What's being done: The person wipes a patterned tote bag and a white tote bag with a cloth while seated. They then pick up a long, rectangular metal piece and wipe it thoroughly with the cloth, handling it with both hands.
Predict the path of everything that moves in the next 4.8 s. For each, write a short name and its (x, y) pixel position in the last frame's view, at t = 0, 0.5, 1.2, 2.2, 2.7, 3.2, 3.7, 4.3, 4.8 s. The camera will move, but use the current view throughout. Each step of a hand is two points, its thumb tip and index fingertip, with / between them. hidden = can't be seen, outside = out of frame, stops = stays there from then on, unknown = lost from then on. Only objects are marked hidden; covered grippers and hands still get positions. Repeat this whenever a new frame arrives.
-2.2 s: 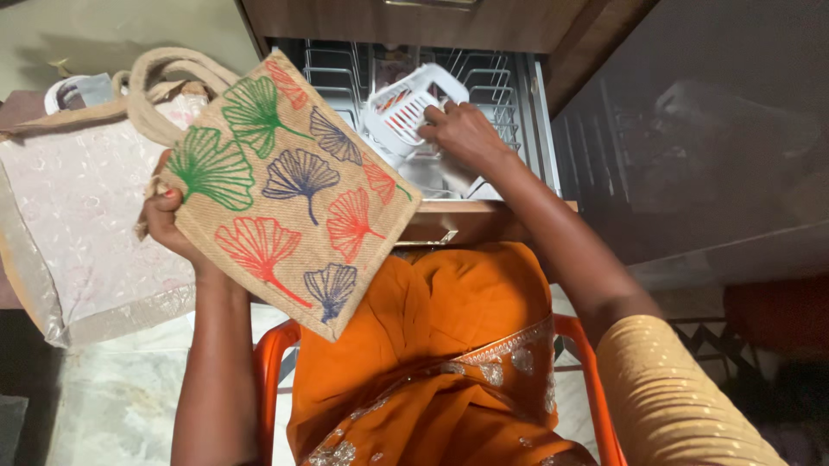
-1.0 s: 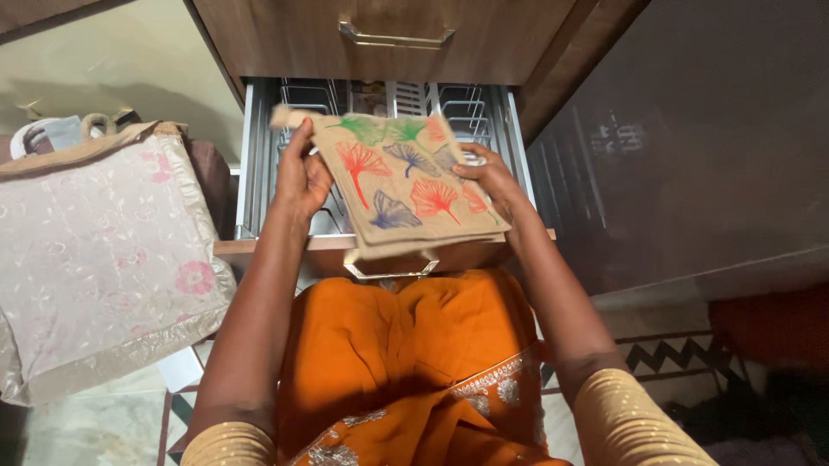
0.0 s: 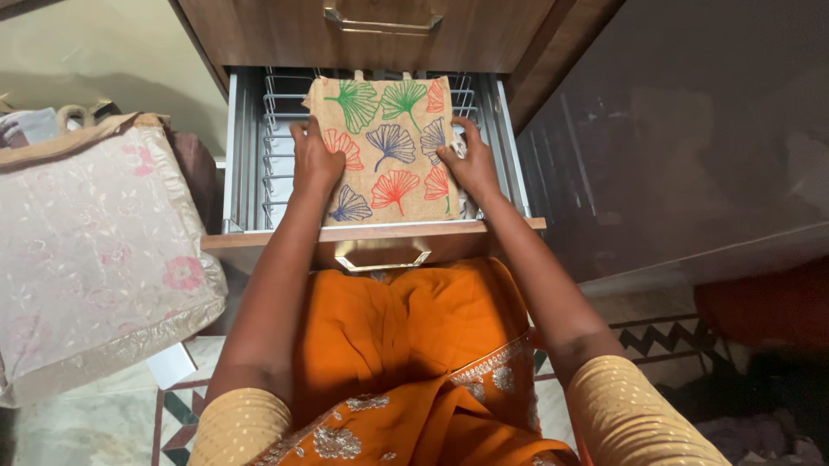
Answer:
jute tote bag with colorful leaf print: (386, 151) (380, 153) (376, 153) (374, 151) (387, 95) stops
white wiping cloth: (457, 146) (451, 154) (453, 146) (399, 174) (423, 157) (313, 146) (225, 168) (225, 178) (218, 164)
white tote bag with pink floral print: (93, 254) (93, 254) (93, 254) (93, 254) (93, 254) (93, 254) (93, 254) (61, 215) (69, 154)
left hand: (338, 154)/(312, 118) (328, 157)/(311, 121) (339, 149)/(306, 120) (353, 171)/(311, 120) (352, 170)/(321, 129) (315, 171)/(307, 161) (126, 213)/(91, 205) (69, 252)/(11, 265) outside
right hand: (441, 151)/(455, 125) (438, 150)/(439, 144) (462, 145)/(455, 123) (411, 199)/(406, 176) (428, 161)/(429, 142) (318, 139)/(317, 127) (223, 148)/(234, 141) (223, 171)/(224, 155) (224, 171)/(215, 131)

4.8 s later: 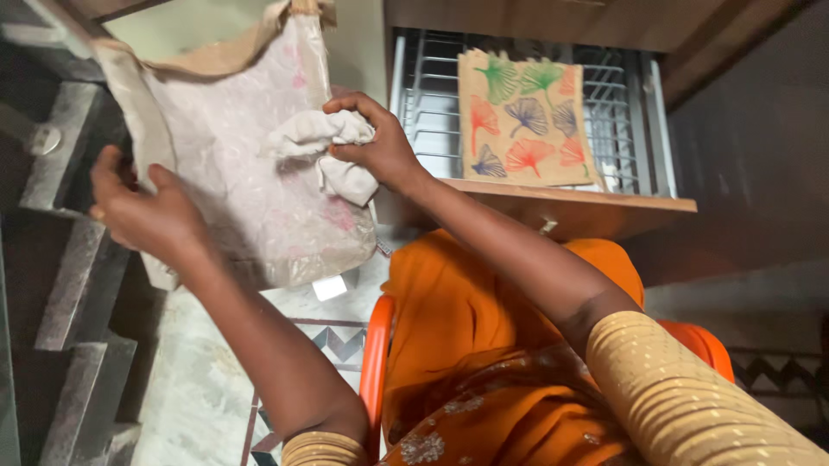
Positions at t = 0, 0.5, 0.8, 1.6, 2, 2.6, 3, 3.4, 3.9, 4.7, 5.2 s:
white wiping cloth: (330, 146) (563, 161) (609, 186) (517, 154) (494, 153) (570, 131) (494, 174) (453, 175) (532, 190) (572, 179) (601, 151)
white tote bag with pink floral print: (240, 155) (549, 160) (565, 180) (535, 204) (524, 196) (519, 198) (518, 195) (521, 195) (523, 195) (529, 195) (542, 191)
left hand: (156, 178)/(113, 155) (400, 135)/(381, 103) (454, 170)/(423, 138) (454, 194)/(460, 189) (450, 198)/(453, 192) (452, 200)/(453, 192) stops
right hand: (335, 153)/(332, 114) (568, 159)/(581, 121) (613, 184)/(624, 155) (508, 163)/(545, 115) (505, 172)/(494, 156) (555, 159)/(575, 134) (498, 167)/(494, 149) (462, 192)/(440, 165) (547, 193)/(532, 169) (580, 179)/(572, 156) (610, 153)/(611, 112)

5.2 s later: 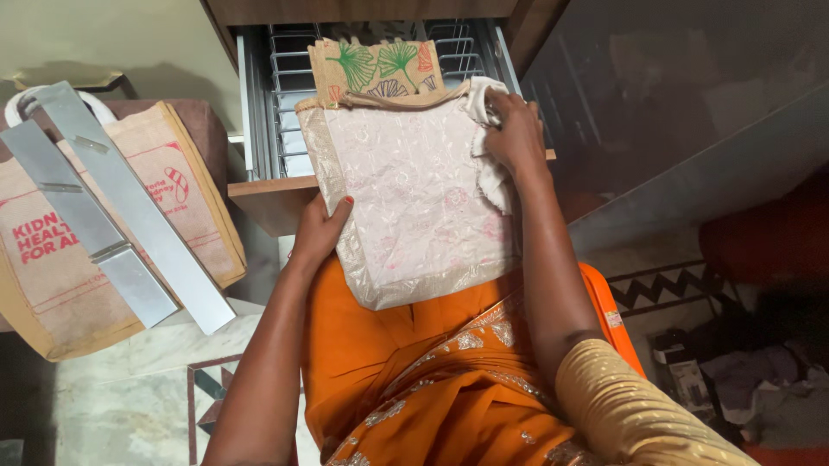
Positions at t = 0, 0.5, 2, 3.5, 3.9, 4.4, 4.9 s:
white wiping cloth: (487, 132) (460, 183) (339, 177) (429, 263) (466, 233) (497, 195) (389, 253)
right hand: (495, 133)/(488, 93) (469, 184)/(453, 159) (328, 158)/(310, 131) (454, 295)/(438, 288) (472, 261)/(469, 245) (502, 220)/(498, 193) (410, 292)/(391, 271)

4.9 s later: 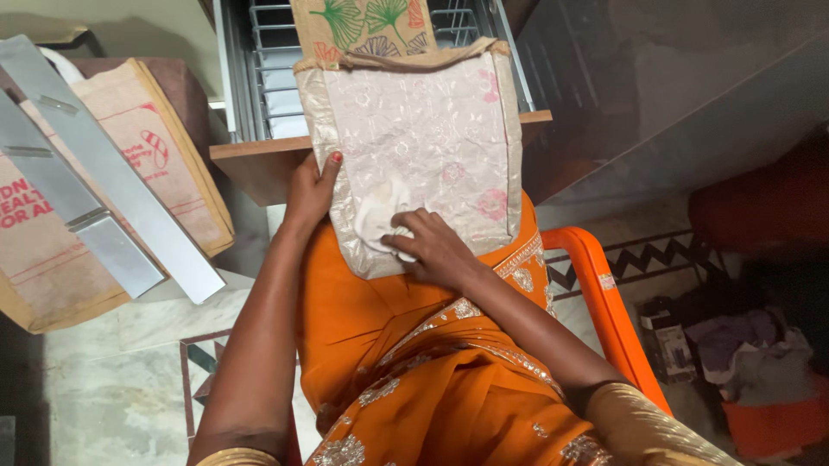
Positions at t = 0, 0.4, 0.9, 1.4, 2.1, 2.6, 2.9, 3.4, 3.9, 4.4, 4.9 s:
white wiping cloth: (383, 220) (439, 160) (467, 147) (481, 158) (543, 140) (427, 187) (380, 241) (360, 194) (403, 192) (440, 123) (445, 166)
white tote bag with pink floral print: (417, 158) (416, 163) (412, 166) (414, 175) (467, 109) (462, 108) (422, 146) (446, 138) stops
left hand: (339, 154)/(335, 151) (338, 155)/(336, 150) (338, 154)/(336, 152) (335, 152)/(331, 147) (357, 161)/(350, 139) (313, 143)/(338, 124) (268, 133)/(311, 108) (322, 156)/(325, 113) (324, 166)/(333, 135) (316, 166)/(333, 147) (319, 174)/(333, 146)
right hand: (405, 260)/(385, 239) (446, 166)/(441, 132) (493, 143)/(498, 124) (505, 150)/(526, 129) (590, 129)/(642, 75) (433, 189)/(425, 161) (407, 250)/(376, 221) (367, 202)/(362, 158) (419, 181)/(406, 155) (448, 140)/(444, 100) (482, 114)/(479, 100)

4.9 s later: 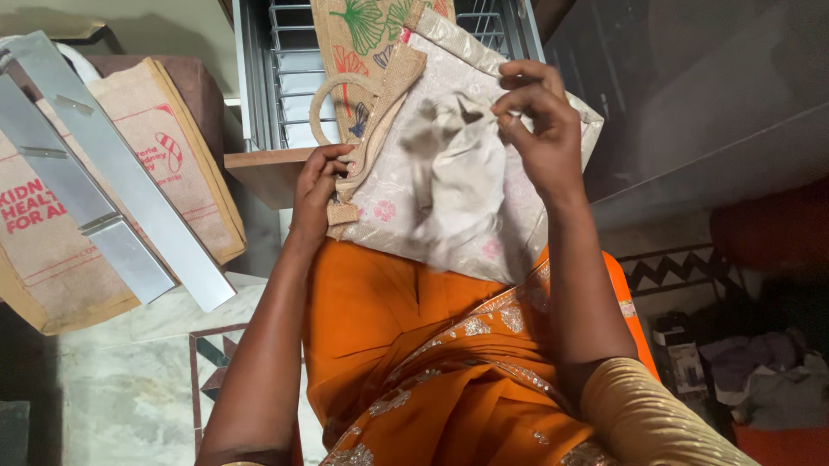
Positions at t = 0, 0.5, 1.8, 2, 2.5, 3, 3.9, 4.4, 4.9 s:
white wiping cloth: (462, 179) (455, 144) (524, 96) (550, 110) (514, 189) (427, 224) (416, 117) (393, 210) (394, 223)
right hand: (503, 126)/(501, 112) (433, 176)/(463, 119) (531, 145)/(518, 90) (545, 162)/(546, 114) (521, 232)/(516, 191) (433, 251)/(420, 217) (432, 158)/(406, 124) (398, 241)/(365, 228) (409, 269)/(390, 256)

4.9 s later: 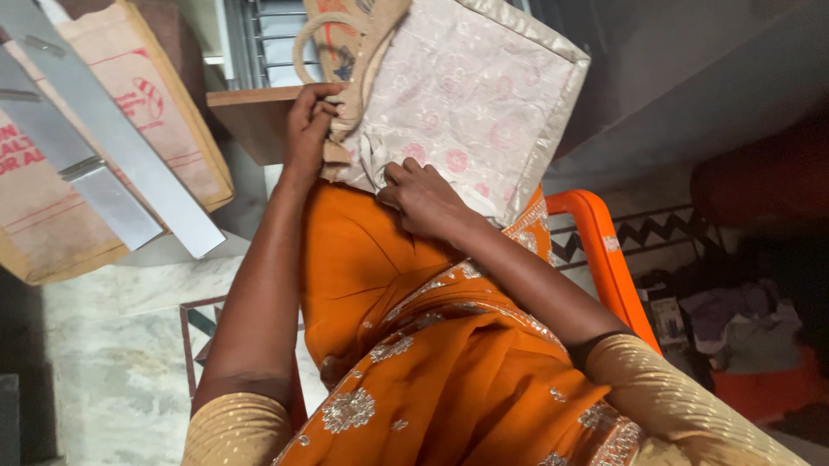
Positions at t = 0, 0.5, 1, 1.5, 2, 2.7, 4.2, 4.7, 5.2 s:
white wiping cloth: (385, 166) (462, 162) (512, 126) (535, 99) (453, 150) (351, 82) (543, 63) (524, 57) (511, 58)
white tote bag with pink floral print: (456, 104) (451, 105) (457, 101) (455, 92) (457, 86) (458, 98) (443, 92) (437, 83) (399, 62)
left hand: (329, 114)/(337, 91) (326, 118)/(337, 94) (330, 119)/(341, 93) (327, 119)/(337, 91) (325, 121)/(336, 91) (331, 124)/(333, 106) (320, 79)/(330, 63) outside outside
right hand: (401, 212)/(381, 200) (485, 196)/(470, 191) (512, 142)/(525, 110) (544, 122)/(539, 85) (447, 165)/(423, 137) (361, 118)/(333, 98) (554, 41)/(569, 29) (520, 47)/(538, 23) (513, 32)/(528, 8)

